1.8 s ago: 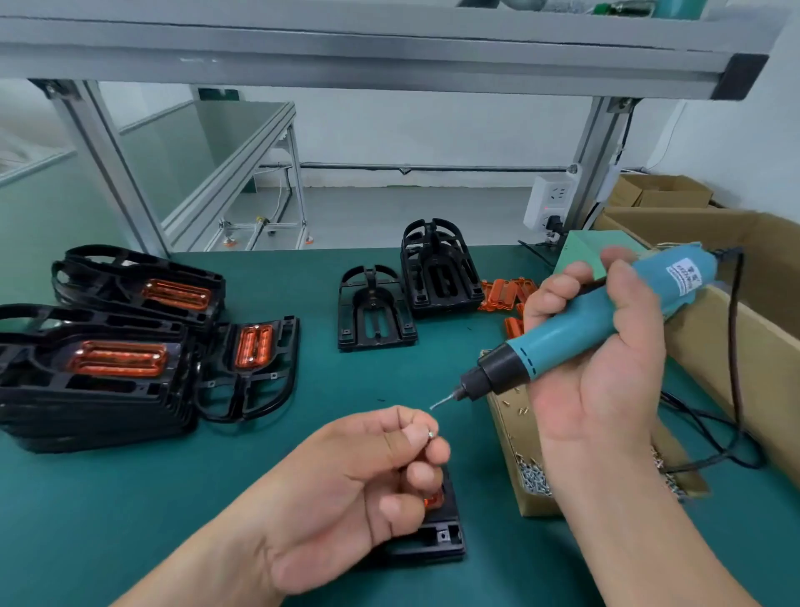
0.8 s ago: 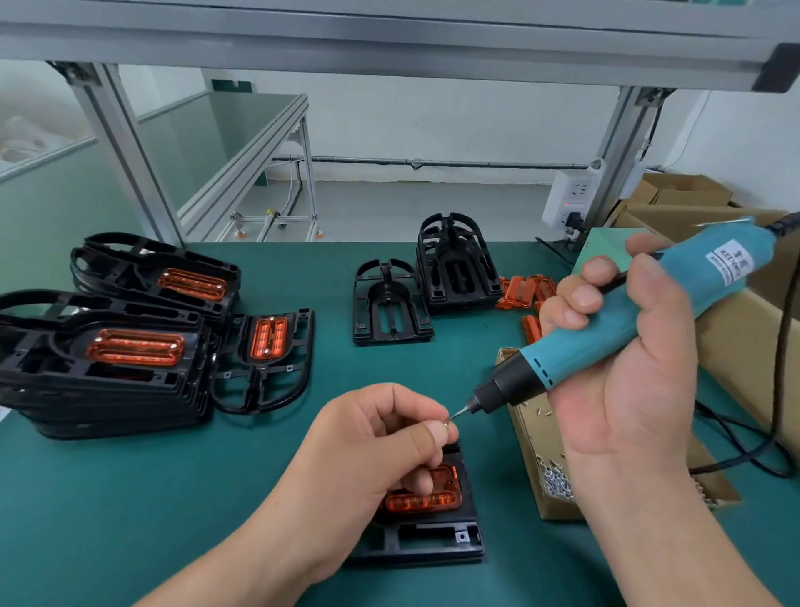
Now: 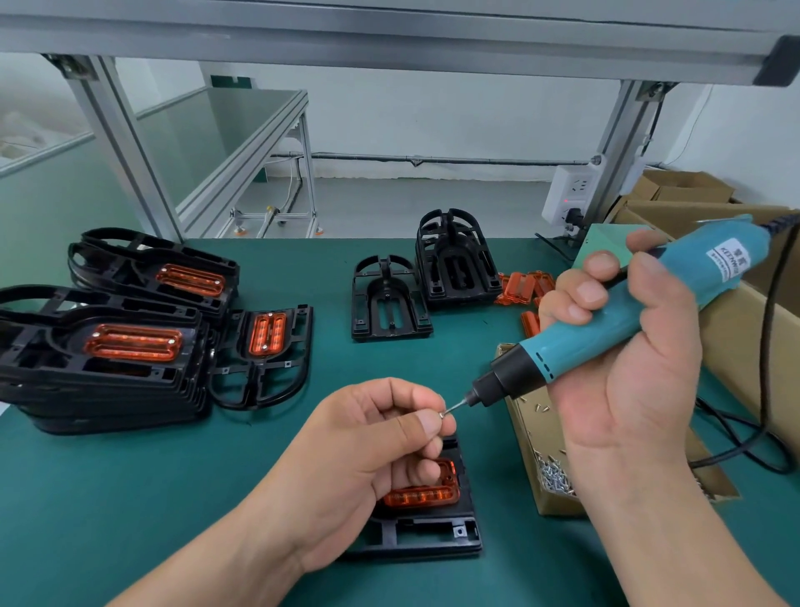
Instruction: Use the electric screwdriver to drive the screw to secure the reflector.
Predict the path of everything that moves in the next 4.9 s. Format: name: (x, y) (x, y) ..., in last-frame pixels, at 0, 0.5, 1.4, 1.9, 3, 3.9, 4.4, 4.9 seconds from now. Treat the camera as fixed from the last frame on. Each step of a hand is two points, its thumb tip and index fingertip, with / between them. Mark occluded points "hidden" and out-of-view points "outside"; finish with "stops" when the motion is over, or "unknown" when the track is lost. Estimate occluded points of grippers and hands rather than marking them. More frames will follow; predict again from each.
teal electric screwdriver: (618, 315) (604, 323) (592, 329) (590, 329) (542, 322) (535, 345) (589, 320) (592, 331)
small silver screw: (442, 414) (448, 418) (442, 413) (447, 427) (449, 478) stops
left hand: (440, 427)/(444, 417) (439, 426)/(445, 417) (429, 422)/(434, 427) (432, 428)/(439, 409) (435, 466)/(443, 460) (434, 464)/(435, 459) (411, 410)/(423, 390) (438, 409)/(425, 438)
right hand: (613, 264)/(626, 247) (601, 266)/(601, 271) (594, 274)/(598, 283) (586, 273)/(590, 278) (479, 324)/(481, 303) (450, 350)/(454, 321) (577, 273)/(573, 268) (605, 271)/(594, 275)

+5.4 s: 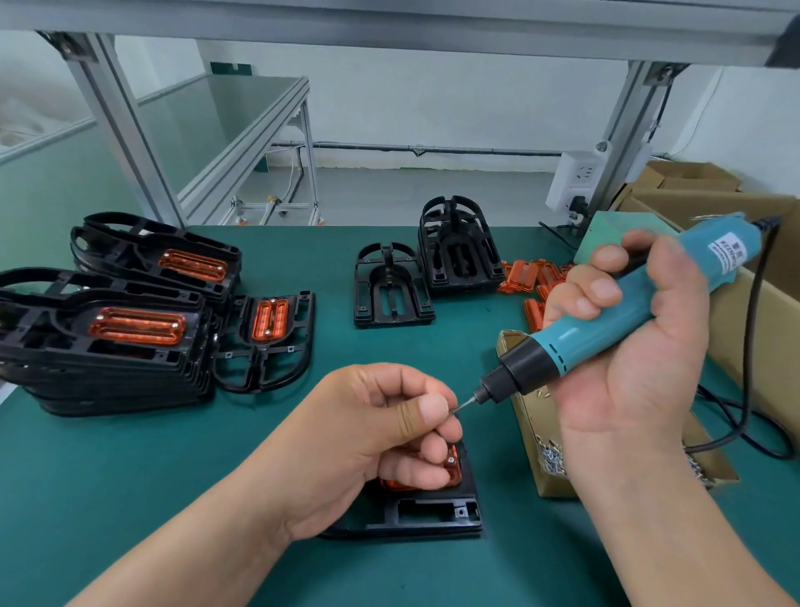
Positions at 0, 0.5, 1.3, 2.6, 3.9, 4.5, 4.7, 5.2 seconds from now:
teal electric screwdriver: (618, 310) (624, 309) (627, 308) (570, 316) (491, 317) (416, 316) (427, 318) (444, 328)
small silver screw: (450, 414) (449, 408) (449, 407) (418, 413) (363, 481) (355, 485) (353, 483) (345, 485)
left hand: (451, 407)/(455, 411) (449, 415)/(456, 404) (450, 411)/(459, 406) (415, 375)/(414, 345) (378, 437)/(391, 398) (371, 443)/(362, 434) (376, 442)/(371, 429) (385, 445)/(375, 426)
right hand: (638, 247)/(627, 251) (648, 245)/(633, 249) (646, 245)/(636, 247) (585, 255)/(573, 269) (429, 303)/(434, 285) (336, 344)/(346, 320) (347, 337)/(356, 308) (382, 324)/(375, 295)

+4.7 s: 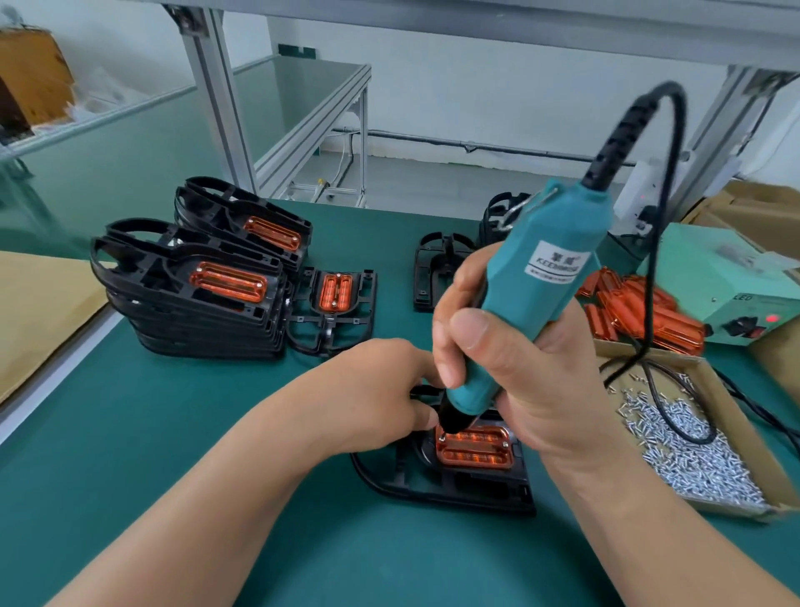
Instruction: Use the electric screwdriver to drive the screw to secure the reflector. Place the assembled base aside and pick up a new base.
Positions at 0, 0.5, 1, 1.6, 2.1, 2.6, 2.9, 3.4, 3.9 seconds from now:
teal electric screwdriver: (528, 298) (549, 307) (665, 283) (689, 312) (673, 313) (672, 312) (673, 311) (679, 310) (689, 310)
black base with orange reflector: (448, 456) (448, 456) (460, 451) (425, 337) (385, 264) (398, 269) (390, 260) (334, 286) (334, 286)
black plastic base: (438, 269) (438, 269) (438, 269) (438, 269) (438, 269) (438, 269) (438, 269) (438, 269) (467, 304)
left hand: (435, 416)/(435, 402) (444, 419)/(441, 400) (478, 439)/(482, 361) (459, 360)/(434, 297) (394, 274)/(353, 261) (399, 273)/(364, 255) (385, 280)/(367, 274) (401, 276)/(393, 273) (438, 339)/(437, 343)
right hand: (448, 306)/(457, 282) (494, 296)/(478, 272) (691, 228)/(690, 221) (722, 256)/(715, 264) (689, 256)/(689, 263) (686, 258)/(690, 260) (687, 257)/(694, 258) (694, 259)/(698, 256) (708, 258)/(709, 257)

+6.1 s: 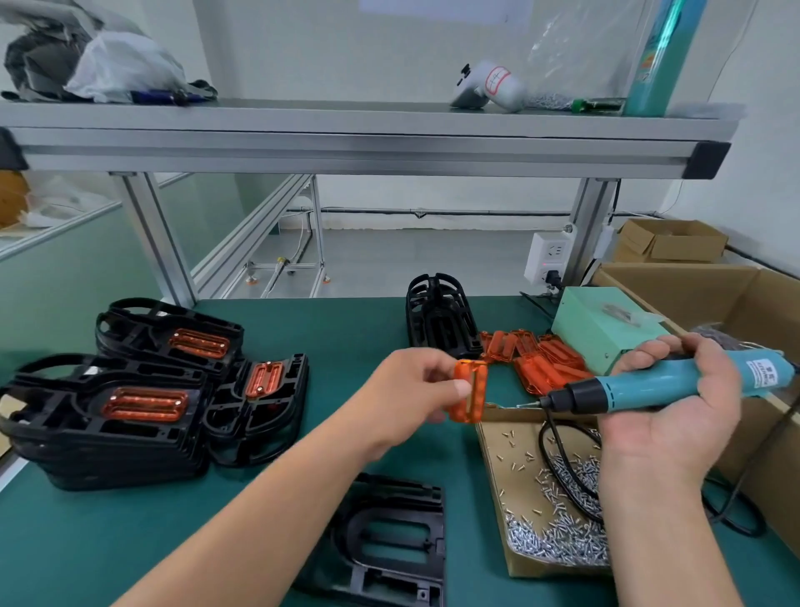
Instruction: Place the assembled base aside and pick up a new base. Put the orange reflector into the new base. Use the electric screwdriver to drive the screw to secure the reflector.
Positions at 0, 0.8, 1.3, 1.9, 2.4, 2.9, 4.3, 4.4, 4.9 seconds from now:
teal electric screwdriver: (662, 384) (568, 386) (561, 387) (559, 387) (560, 387) (560, 388) (634, 377) (640, 378) (657, 380)
orange reflector: (469, 390) (381, 455) (371, 470) (390, 517) (393, 526) (396, 540) (398, 546) stops
left hand: (460, 389)/(465, 390) (368, 449)/(399, 450) (370, 451)/(389, 464) (394, 539)/(408, 491) (406, 548)/(416, 498) (409, 555)/(415, 510) (418, 527)/(415, 487) (426, 495)/(430, 470) (525, 518)/(519, 505)
right hand: (687, 338)/(666, 340) (574, 341)/(568, 338) (564, 342)/(559, 341) (558, 343)/(554, 342) (559, 343)/(556, 344) (557, 343)/(555, 342) (638, 333)/(636, 333) (649, 333)/(649, 335) (670, 338)/(670, 341)

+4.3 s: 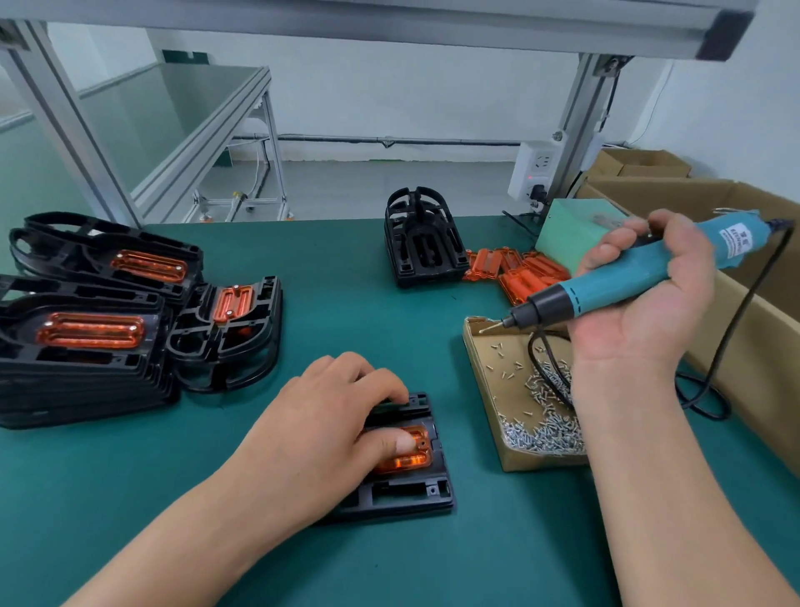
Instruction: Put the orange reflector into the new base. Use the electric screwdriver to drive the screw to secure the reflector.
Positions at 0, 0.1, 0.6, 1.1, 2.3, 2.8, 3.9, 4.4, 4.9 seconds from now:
teal electric screwdriver: (638, 272) (643, 273) (656, 277) (655, 278) (565, 290) (562, 292) (543, 289) (530, 312) (536, 307)
small silver screw: hidden hidden hidden hidden hidden (419, 398) (409, 391) (427, 415) (425, 435)
left hand: (416, 433)/(410, 397) (423, 401)/(425, 379) (519, 419)/(512, 408) (541, 418)/(546, 415) (405, 403)/(419, 393) (404, 407)/(419, 397) (394, 392)/(402, 374) (416, 414)/(423, 400) (399, 424)/(402, 418)
right hand: (647, 224)/(644, 225) (657, 224)/(657, 227) (676, 231)/(673, 236) (669, 230)/(671, 233) (579, 234)/(568, 231) (572, 237)/(562, 235) (547, 231)/(542, 239) (531, 255)/(527, 263) (520, 261)/(521, 266)

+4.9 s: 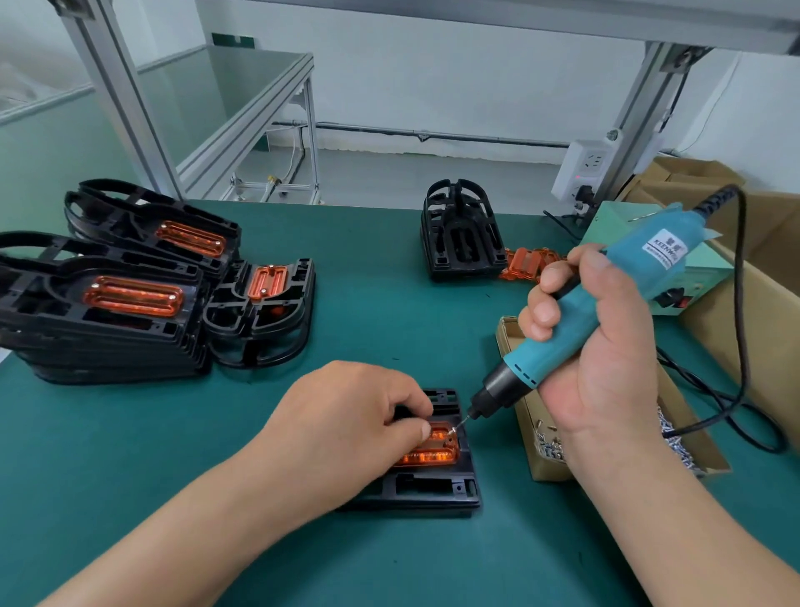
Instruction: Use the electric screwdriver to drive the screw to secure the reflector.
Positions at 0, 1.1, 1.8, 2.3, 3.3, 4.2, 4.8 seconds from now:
teal electric screwdriver: (588, 310) (543, 288) (594, 262) (596, 302) (626, 297) (606, 302) (600, 306)
left hand: (429, 418)/(433, 413) (427, 425)/(417, 422) (428, 425)/(417, 422) (392, 370)/(421, 352) (441, 405)/(461, 396) (433, 408)/(450, 388) (434, 407)/(453, 392)
right hand: (574, 260)/(575, 266) (476, 284)/(489, 290) (545, 239)/(533, 234) (603, 245)/(595, 252) (652, 231)/(634, 242) (628, 235)/(611, 247) (627, 239)/(606, 251)

